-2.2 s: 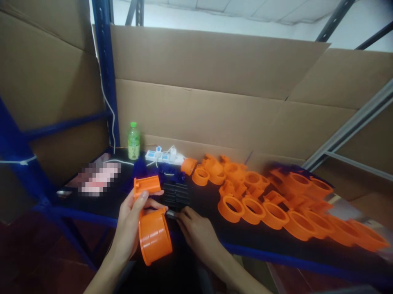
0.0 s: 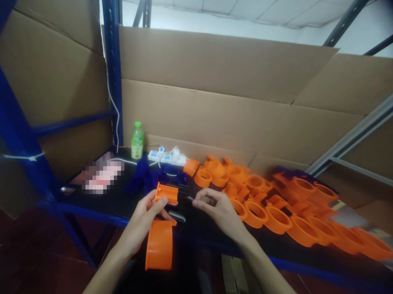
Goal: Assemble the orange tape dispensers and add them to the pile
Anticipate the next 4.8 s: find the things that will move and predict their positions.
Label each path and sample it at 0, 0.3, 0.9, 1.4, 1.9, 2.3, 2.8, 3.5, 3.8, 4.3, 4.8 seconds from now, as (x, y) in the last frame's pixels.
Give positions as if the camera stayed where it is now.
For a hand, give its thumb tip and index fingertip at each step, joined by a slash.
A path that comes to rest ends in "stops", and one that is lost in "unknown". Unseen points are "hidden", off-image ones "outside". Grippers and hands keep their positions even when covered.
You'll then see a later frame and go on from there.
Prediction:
orange tape dispenser body: (160, 232) (163, 238) (167, 250) (176, 255) (154, 236) (156, 236) (167, 241) (167, 248) (163, 245) (164, 243) (171, 241)
metal cutter blade: (189, 198) (190, 197) (189, 205) (181, 202) (162, 186) (163, 186) (171, 191) (170, 196) (165, 192) (163, 191) (162, 192)
black plastic roller: hidden hidden hidden hidden hidden hidden (201, 197) (172, 201) (168, 199) stops
small blue end cap: hidden hidden hidden hidden hidden hidden hidden hidden hidden (191, 174) (179, 193)
left hand: (167, 196)/(173, 197) (172, 200)/(178, 200) (184, 215)/(184, 209) (187, 214)/(188, 214) (162, 195)/(168, 197) (163, 194)/(168, 196) (173, 201)/(173, 198) (171, 198)/(174, 201) (166, 194)/(170, 198) (163, 192)/(168, 196) (164, 194)/(167, 194)
right hand: (191, 199)/(196, 204) (193, 196)/(197, 201) (193, 204)/(200, 210) (179, 203)/(188, 205) (190, 198)/(189, 194) (191, 201)/(188, 197) (197, 201)/(196, 195) (183, 190)/(180, 186) (188, 177)/(183, 176) (190, 174)/(189, 173) (183, 193)/(182, 189)

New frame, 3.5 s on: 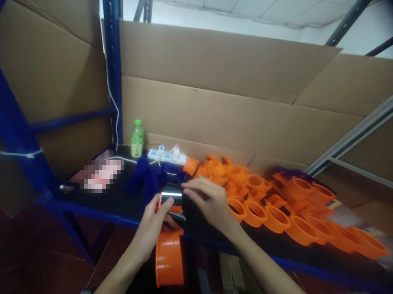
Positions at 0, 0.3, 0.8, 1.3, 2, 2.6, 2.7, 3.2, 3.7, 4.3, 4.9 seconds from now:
orange tape dispenser body: (168, 247) (164, 244) (165, 242) (172, 240) (170, 249) (181, 256) (182, 255) (188, 260) (171, 246) (147, 223) (166, 221)
metal cutter blade: (171, 194) (166, 191) (164, 190) (162, 191) (163, 193) (173, 198) (171, 198) (180, 205) hidden hidden hidden
black plastic roller: (173, 200) (169, 197) (167, 196) (166, 196) (167, 198) (176, 204) (175, 204) (182, 211) hidden hidden hidden
small blue end cap: hidden hidden (191, 172) (180, 191) (175, 199) (184, 204) (183, 204) (191, 214) (163, 202) (139, 187) (143, 189)
left hand: (172, 197)/(174, 199) (167, 192)/(171, 196) (164, 191)/(168, 195) (165, 193)/(168, 193) (166, 196)/(171, 199) (176, 201)/(175, 197) (177, 202)/(174, 197) (182, 207)/(186, 202) (165, 194)/(170, 188) (141, 178)/(143, 173) (150, 185)/(148, 173)
right hand: (184, 188)/(181, 184) (188, 176)/(183, 174) (190, 172)/(189, 172) (185, 191)/(183, 188) (183, 208)/(176, 198) (188, 214)/(183, 205) (189, 214)/(185, 205) (196, 223)/(193, 215) (179, 196)/(172, 194) (155, 179)/(155, 172) (170, 199)/(164, 188)

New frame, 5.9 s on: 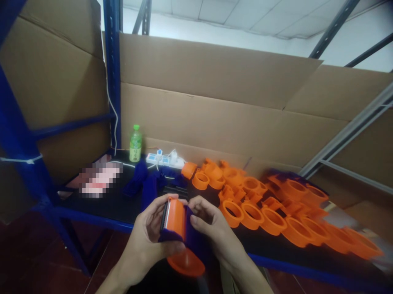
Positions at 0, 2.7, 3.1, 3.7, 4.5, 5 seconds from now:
orange tape dispenser body: hidden (256, 181) hidden hidden (157, 232) (164, 240)
left hand: (184, 241)/(176, 194) (200, 232)/(209, 239) (200, 233)/(211, 240) (201, 235)/(212, 239) (149, 191)/(164, 191) (163, 198)/(172, 200)

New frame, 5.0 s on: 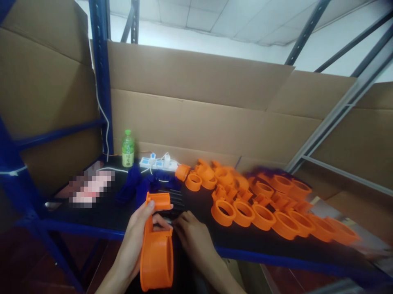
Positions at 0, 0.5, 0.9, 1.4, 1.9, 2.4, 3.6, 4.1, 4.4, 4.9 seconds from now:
orange tape dispenser body: (157, 244) (163, 251) (171, 261) (169, 262) (170, 262) (167, 265) (165, 271) (174, 268) (174, 264) (175, 262)
metal cutter blade: hidden (186, 210) (196, 216) (201, 219) (195, 216) (194, 217) (195, 223) (188, 221) (179, 215) (183, 216)
left hand: (155, 202)/(165, 203) (167, 207)/(174, 208) (180, 215)/(182, 214) (179, 215)/(182, 214) (177, 214)/(181, 214) (176, 215)/(181, 217) (181, 222)/(182, 225) (189, 227)/(188, 226) (185, 222)/(186, 221) (183, 218)/(187, 219)
right hand: (179, 224)/(174, 227) (191, 216)/(192, 216) (202, 219)/(202, 221) (205, 220)/(205, 221) (201, 221)/(200, 221) (201, 223)/(200, 222) (201, 226)/(199, 226) (194, 222)/(198, 227) (182, 215)/(189, 219) (178, 196)/(177, 194)

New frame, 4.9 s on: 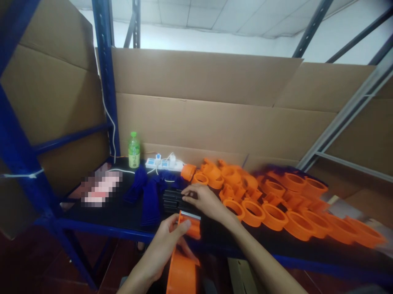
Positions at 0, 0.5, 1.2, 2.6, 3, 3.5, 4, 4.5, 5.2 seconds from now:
orange tape dispenser body: (184, 261) (185, 264) (183, 255) (174, 255) (175, 253) (180, 253) (183, 260) (185, 264) (151, 235)
metal cutter blade: (190, 216) (194, 220) (185, 209) (172, 205) (167, 202) (164, 202) (170, 206) (173, 208) hidden
black plastic roller: hidden hidden (193, 195) (174, 210) (170, 207) (169, 207) (174, 211) (176, 215) hidden
small blue end cap: hidden hidden hidden hidden (190, 179) (180, 202) (184, 212) (185, 216) (142, 194)
left hand: (191, 218)/(195, 218) (194, 224)/(199, 224) (186, 213)/(190, 214) (172, 207)/(176, 208) (168, 204)/(173, 204) (168, 204)/(172, 200) (173, 210)/(176, 205) (177, 212)/(179, 205) (146, 191)/(154, 191)
right hand: (185, 196)/(183, 194) (187, 201)/(185, 198) (191, 197)/(190, 193) (185, 178)/(179, 178) (189, 179)/(185, 178) (183, 207)/(178, 197) (193, 219)/(183, 206) (193, 227)/(185, 209) (160, 182)/(162, 180)

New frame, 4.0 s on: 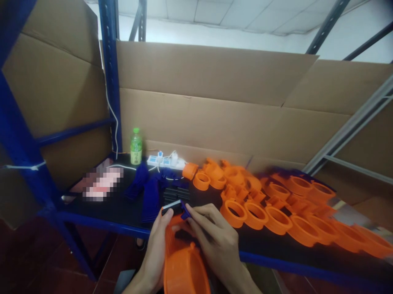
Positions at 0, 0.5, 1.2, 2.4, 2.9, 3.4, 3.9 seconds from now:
orange tape dispenser body: (182, 260) (184, 264) (151, 233) (170, 235) (177, 244) (177, 246) (180, 252)
metal cutter blade: (171, 204) (174, 207) hidden hidden hidden hidden (167, 215)
small blue end cap: (185, 212) (186, 215) (143, 191) (153, 198) (161, 204) (162, 208) (169, 236)
blue plastic guard flap: hidden hidden hidden (170, 202) (181, 209) (180, 213) (195, 241)
left hand: (174, 208)/(177, 203) (178, 211)/(180, 204) (147, 188)/(155, 188) (153, 200)/(153, 186) (160, 205)/(158, 192) (162, 208)/(160, 191) (188, 241)/(176, 197)
right hand: (194, 218)/(185, 205) (194, 227)/(187, 208) (161, 180)/(163, 178) (174, 213)/(168, 196) (185, 220)/(180, 203) (184, 225)/(180, 207) (189, 224)/(189, 215)

